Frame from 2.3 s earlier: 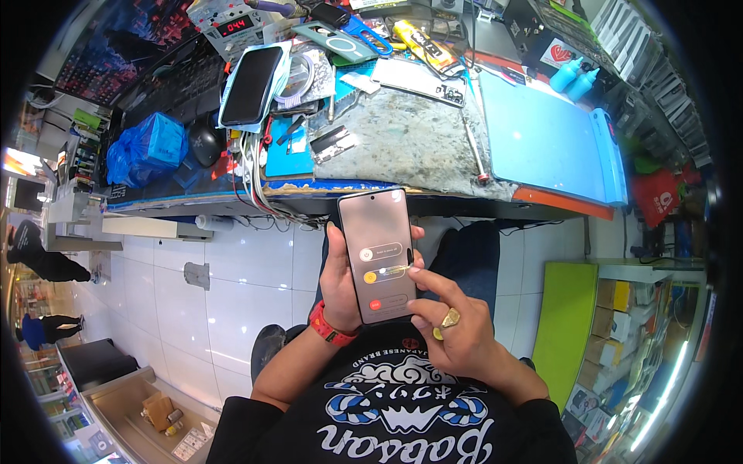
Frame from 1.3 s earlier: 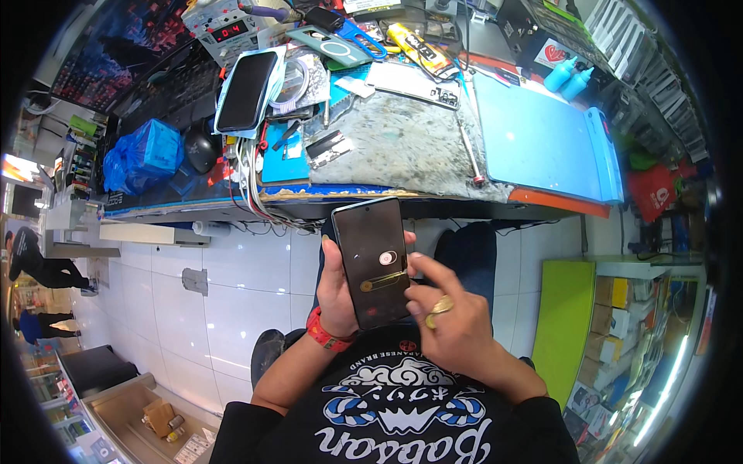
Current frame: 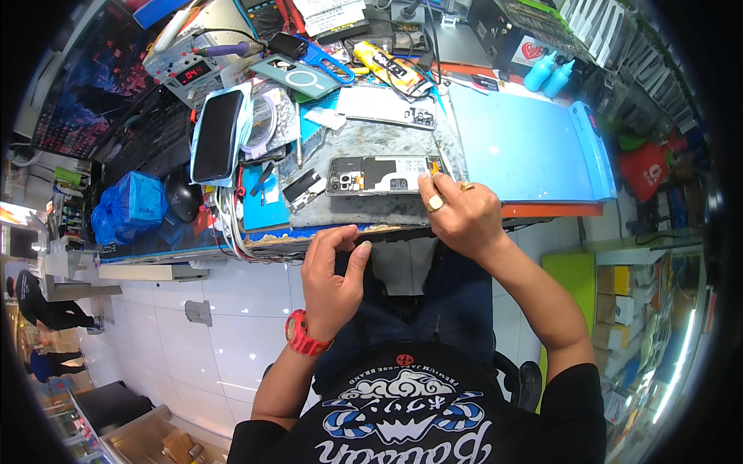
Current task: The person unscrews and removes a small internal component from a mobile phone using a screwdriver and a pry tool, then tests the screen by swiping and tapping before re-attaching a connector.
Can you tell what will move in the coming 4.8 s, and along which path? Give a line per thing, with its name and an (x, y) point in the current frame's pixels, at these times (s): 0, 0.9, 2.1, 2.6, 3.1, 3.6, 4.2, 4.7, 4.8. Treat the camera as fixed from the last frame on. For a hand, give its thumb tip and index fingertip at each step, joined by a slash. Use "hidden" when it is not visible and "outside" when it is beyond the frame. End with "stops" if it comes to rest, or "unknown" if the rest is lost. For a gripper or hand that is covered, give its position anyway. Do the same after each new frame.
smartphone with back cover removed: (385, 175) (398, 181) (399, 295) (395, 322) (370, 324) (355, 324) (316, 337) (312, 342) (312, 343)
small orange and yellow screwdriver: hidden (481, 222) (451, 153) stops
left hand: (362, 245)/(354, 230) (401, 200)/(396, 156) (403, 276)/(405, 253) (401, 305)/(403, 284) (375, 309)/(378, 286) (359, 308)/(360, 288) (317, 324)/(320, 308) (312, 329)/(315, 314) (312, 330)/(315, 316)
right hand: (434, 198)/(426, 180) (456, 213)/(463, 197) (451, 232)/(453, 227) (453, 231)/(457, 227) (370, 203)/(373, 197) (252, 225)/(247, 218) (201, 205)/(203, 201) (198, 200)/(200, 197) (197, 200)/(199, 197)

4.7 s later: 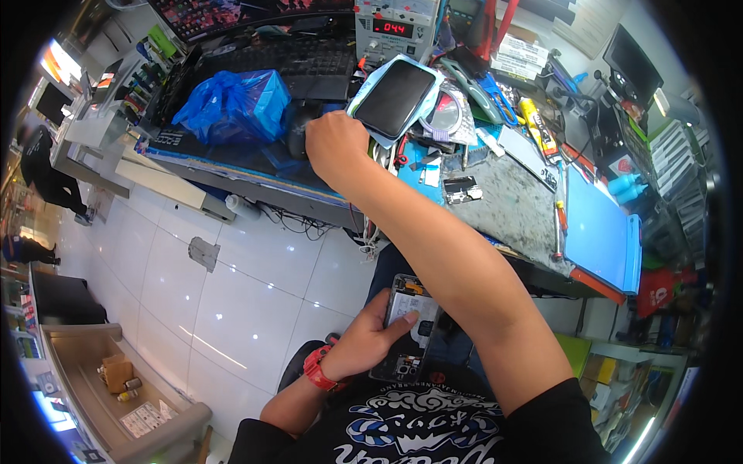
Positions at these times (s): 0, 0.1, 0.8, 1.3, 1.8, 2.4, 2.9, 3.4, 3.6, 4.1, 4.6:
smartphone with back cover removed: (405, 328) (404, 329) (402, 330) (401, 326) (403, 323) (424, 336) (458, 363) (459, 365) (459, 366) stops
curved metal tweezers: hidden hidden hidden (319, 102) (330, 96) (486, 219) (510, 326) stops
left hand: (416, 316)/(415, 302) (415, 316)/(414, 305) (410, 316)/(410, 299) (407, 310)/(408, 296) (407, 305)/(409, 294) (435, 324)/(436, 311) (474, 351)/(470, 341) (474, 356)/(472, 339) (474, 358)/(472, 343) (480, 359)/(474, 348) (482, 360)/(475, 350)
right hand: (323, 142)/(324, 140) (323, 141)/(323, 140) (312, 130)/(317, 130) (332, 136)/(339, 121) (343, 126)/(346, 109) (497, 220)/(482, 213) (516, 331)/(514, 322) (513, 332)/(512, 324) (512, 334)/(511, 327) (514, 336)/(514, 329) (517, 334)/(517, 328)

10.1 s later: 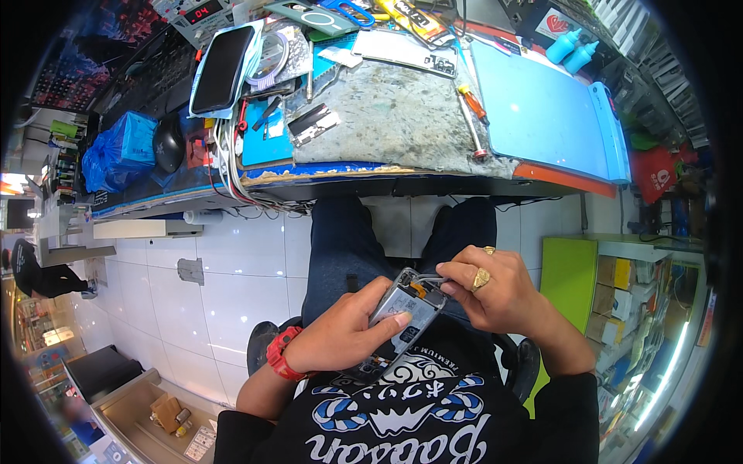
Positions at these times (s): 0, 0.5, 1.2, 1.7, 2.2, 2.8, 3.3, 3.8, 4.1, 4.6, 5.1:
smartphone with back cover removed: (394, 328) (395, 328) (395, 325) (395, 325) (388, 317) (376, 314) (377, 313) (379, 312) (378, 311) (385, 320) (373, 338)
curved metal tweezers: (440, 280) (440, 281) (438, 282) (440, 281) (453, 238) (472, 181) (475, 192) (440, 128) (436, 116) (428, 96) (428, 96)
left hand: (407, 318)/(399, 303) (408, 318)/(398, 306) (411, 318)/(398, 304) (411, 319)/(401, 304) (399, 305)/(396, 292) (386, 299)/(386, 286) (386, 299)/(387, 284) (389, 295)/(390, 280) (388, 295)/(391, 280) (402, 309)/(391, 299) (409, 325)/(409, 310)
right hand: (445, 286)/(444, 272) (443, 289)/(441, 274) (444, 290)/(443, 281) (443, 287)/(439, 280) (459, 243)/(459, 240) (475, 184)/(467, 164) (476, 198)/(462, 163) (449, 141)/(452, 127) (419, 130)/(416, 117) (425, 274)/(420, 264) (439, 287)/(444, 275)

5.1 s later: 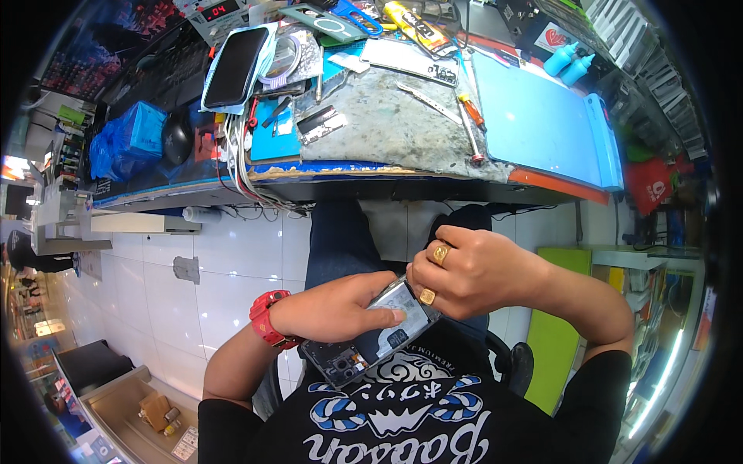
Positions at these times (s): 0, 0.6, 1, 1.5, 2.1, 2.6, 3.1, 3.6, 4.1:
smartphone with back cover removed: (370, 332) (374, 328) (376, 331) (379, 331) (379, 334) (383, 335) (383, 334) (389, 320) (530, 149)
left hand: (406, 319)/(406, 306) (408, 313)/(411, 303) (408, 318)/(412, 309) (410, 317)/(412, 313) (407, 327)/(413, 314) (409, 331)/(407, 316) (408, 328)/(403, 315) (417, 314)/(426, 295) (386, 186)/(422, 207)
right hand: (435, 283)/(441, 272) (429, 277)/(424, 265) (429, 280)/(419, 269) (423, 276)/(423, 270) (422, 281)/(425, 276) (430, 289)/(425, 279) (432, 292)/(423, 276) (436, 317)/(420, 289) (553, 191)/(560, 137)

